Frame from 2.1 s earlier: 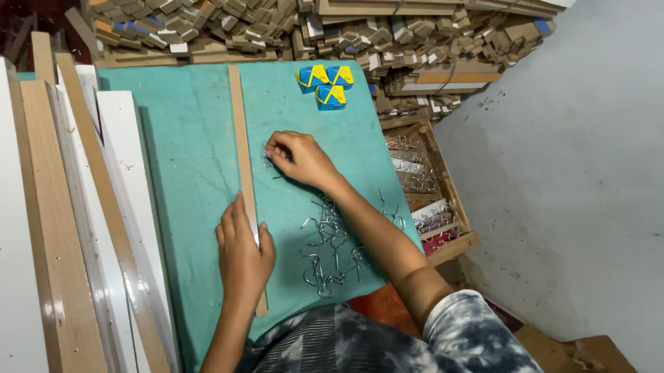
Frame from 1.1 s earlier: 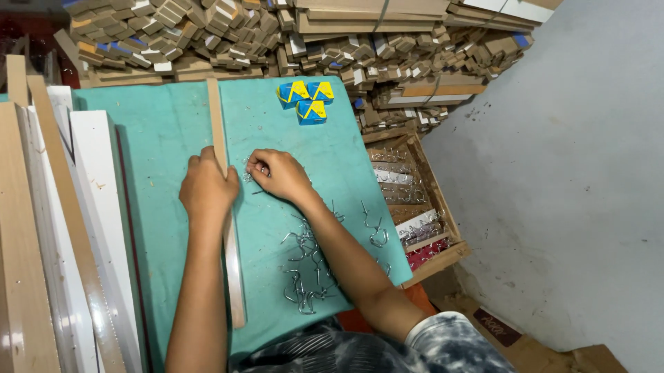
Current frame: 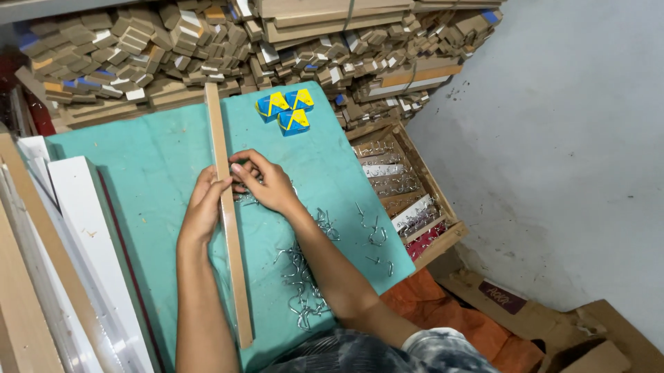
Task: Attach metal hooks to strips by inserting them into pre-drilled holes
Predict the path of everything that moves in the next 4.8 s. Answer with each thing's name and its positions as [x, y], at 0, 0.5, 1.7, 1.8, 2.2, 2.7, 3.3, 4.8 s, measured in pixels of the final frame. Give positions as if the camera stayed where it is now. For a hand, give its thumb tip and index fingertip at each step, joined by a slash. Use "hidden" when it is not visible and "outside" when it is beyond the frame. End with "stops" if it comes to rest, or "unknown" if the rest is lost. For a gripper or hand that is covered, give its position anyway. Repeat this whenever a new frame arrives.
long wooden strip with one white face: [228, 212] [233, 216] [220, 184] [218, 163] [290, 102] [253, 221] [250, 216] [242, 222]
left hand: [226, 176]/[226, 164] [236, 186]/[235, 171] [223, 166]/[221, 153] [228, 151]/[222, 136] [223, 161]/[254, 133] [237, 242]/[269, 238] [223, 179]/[199, 162] [222, 180]/[200, 159]
right hand: [236, 168]/[231, 158] [248, 171]/[245, 167] [247, 172]/[248, 168] [251, 170]/[252, 165] [250, 169]/[255, 167] [249, 172]/[252, 173] [243, 175]/[244, 170] [212, 137]/[211, 128]

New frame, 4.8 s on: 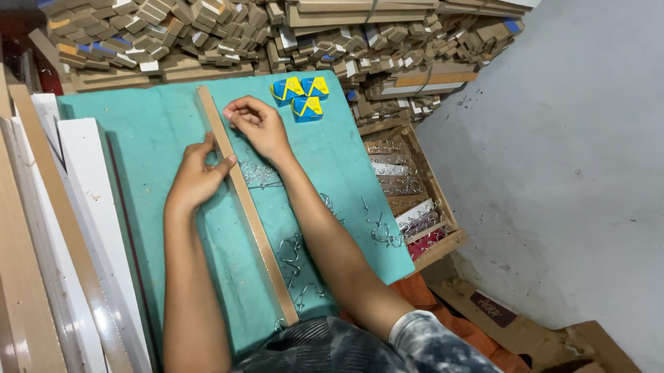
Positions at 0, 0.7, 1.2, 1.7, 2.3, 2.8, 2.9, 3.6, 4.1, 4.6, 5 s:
tiny metal screw eye: [227, 117] [222, 126] [220, 127] stops
left hand: [232, 158]/[211, 136] [238, 165]/[217, 140] stops
right hand: [226, 114]/[226, 105] [225, 126]/[224, 119] [220, 128]/[224, 127] [218, 126]/[210, 105] [216, 127]/[222, 129] [216, 135]/[217, 130] [216, 131]/[219, 128] [214, 134]/[217, 129] [215, 131]/[209, 127] [212, 132]/[222, 132] [214, 133]/[221, 128]

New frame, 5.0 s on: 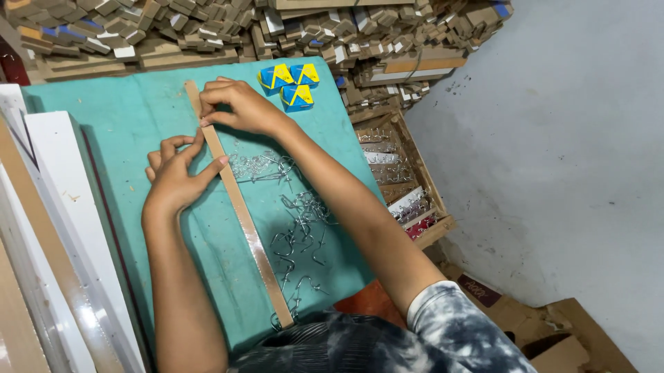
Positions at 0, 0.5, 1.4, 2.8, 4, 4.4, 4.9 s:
long wooden strip with one white face: [237, 202] [237, 203] [238, 203] [241, 204] [194, 174] [169, 159] [202, 182]
tiny metal screw eye: [202, 121] [202, 120] [203, 121] hidden [142, 83] [98, 53] [158, 91]
pile of metal hooks: [301, 226] [301, 226] [301, 226] [301, 226] [313, 217] [313, 225] [304, 236]
left hand: [226, 161]/[205, 133] [225, 162]/[204, 134] [227, 161]/[205, 133] [229, 167]/[214, 145] [178, 132]/[177, 130] [142, 107]/[138, 110] [198, 145]/[159, 123]
right hand: [198, 124]/[205, 118] [202, 124]/[197, 118] [203, 123]/[198, 118] [206, 118]/[215, 121] [265, 245]/[258, 218] [257, 320]/[239, 267] [270, 201]/[262, 196]

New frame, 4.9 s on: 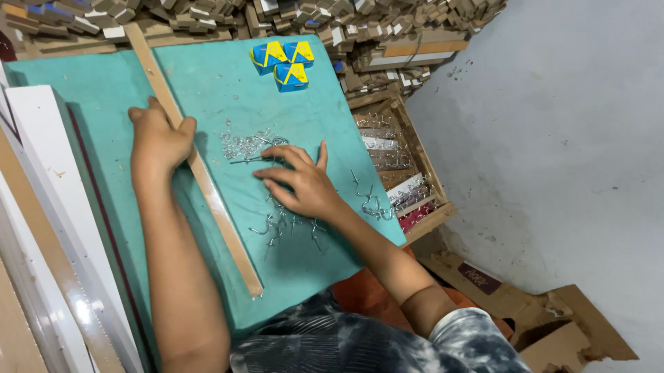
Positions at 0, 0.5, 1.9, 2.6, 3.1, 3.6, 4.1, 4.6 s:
long wooden strip with one white face: [197, 166] [215, 170] [216, 159] stops
tiny metal screw eye: [149, 70] [179, 79] [181, 72] stops
left hand: [192, 128]/[152, 105] [206, 131]/[174, 103] [223, 136]/[207, 106] stops
right hand: [266, 185]/[258, 180] [233, 155]/[227, 147] [248, 236]/[252, 237] [254, 251]/[241, 232] [244, 243]/[260, 249] [250, 247]/[246, 244] [244, 246]/[261, 246] [247, 247]/[258, 244]

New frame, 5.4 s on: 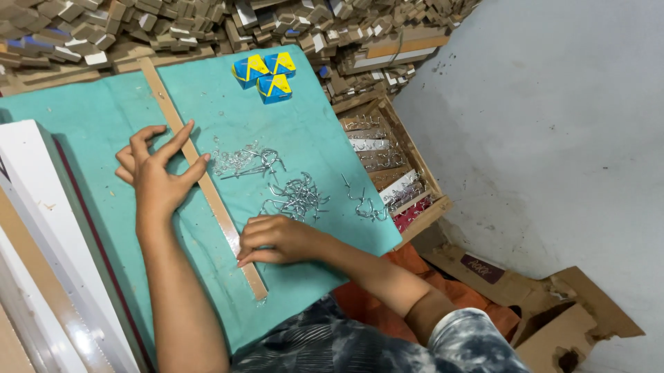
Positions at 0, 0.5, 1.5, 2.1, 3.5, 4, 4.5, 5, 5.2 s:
long wooden strip with one white face: [203, 180] [203, 178] [203, 176] [202, 177] [205, 183] [204, 182] [205, 187] [194, 191] [191, 189]
tiny metal screw eye: [160, 94] [160, 94] [160, 94] [160, 94] [160, 94] [160, 94] [159, 97] [152, 103] [150, 105]
tiny metal screw eye: [239, 262] [241, 259] hidden [238, 259] hidden [237, 259] [234, 264] [212, 272] [209, 274]
left hand: [209, 157]/[193, 127] [208, 157]/[194, 126] [208, 155]/[195, 124] [207, 156]/[194, 126] [209, 162]/[191, 125] [207, 162]/[190, 123] [205, 162]/[190, 122] [187, 165]/[152, 118] [187, 167]/[155, 121]
right hand: [241, 266]/[241, 262] [247, 263]/[235, 254] [245, 261]/[236, 259] [239, 265]/[243, 259] [232, 265]/[244, 260] [240, 262]/[236, 257] [239, 269]/[232, 262] [274, 178]/[280, 179] [285, 164]/[300, 173]

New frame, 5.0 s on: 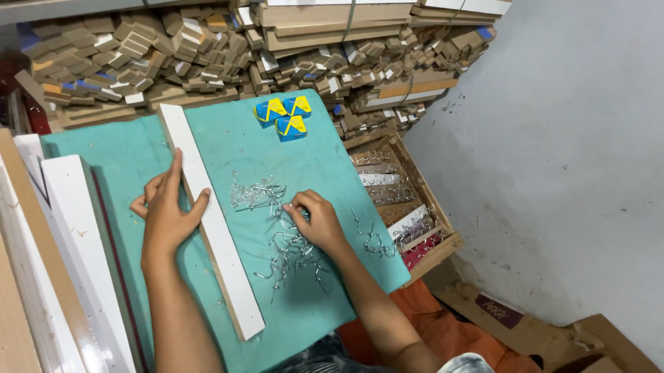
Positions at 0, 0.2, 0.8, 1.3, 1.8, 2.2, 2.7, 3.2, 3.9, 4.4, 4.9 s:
silver metal hook: hidden hidden [234, 196] [222, 212] [221, 209] [212, 208] [217, 208] [220, 214] stops
silver metal hook: hidden hidden hidden hidden hidden hidden hidden [280, 195] [272, 194] [239, 192] [221, 193]
left hand: [207, 196]/[180, 153] [206, 198]/[182, 155] [207, 192]/[191, 157] [210, 195]/[186, 159] [210, 194]/[185, 158] [202, 186]/[184, 155] [199, 189]/[187, 154] [202, 189]/[190, 157] [203, 194]/[194, 163] [209, 197]/[212, 190] [216, 202]/[213, 201]
right hand: [286, 210]/[292, 211] [297, 197]/[311, 206] [228, 193]/[229, 192] [228, 208]/[227, 208] [225, 204]/[229, 206] [213, 207]/[212, 208] [213, 221]/[202, 187] [280, 197]/[286, 192] [269, 198]/[263, 191] [244, 185]/[243, 173] [227, 204]/[216, 180]

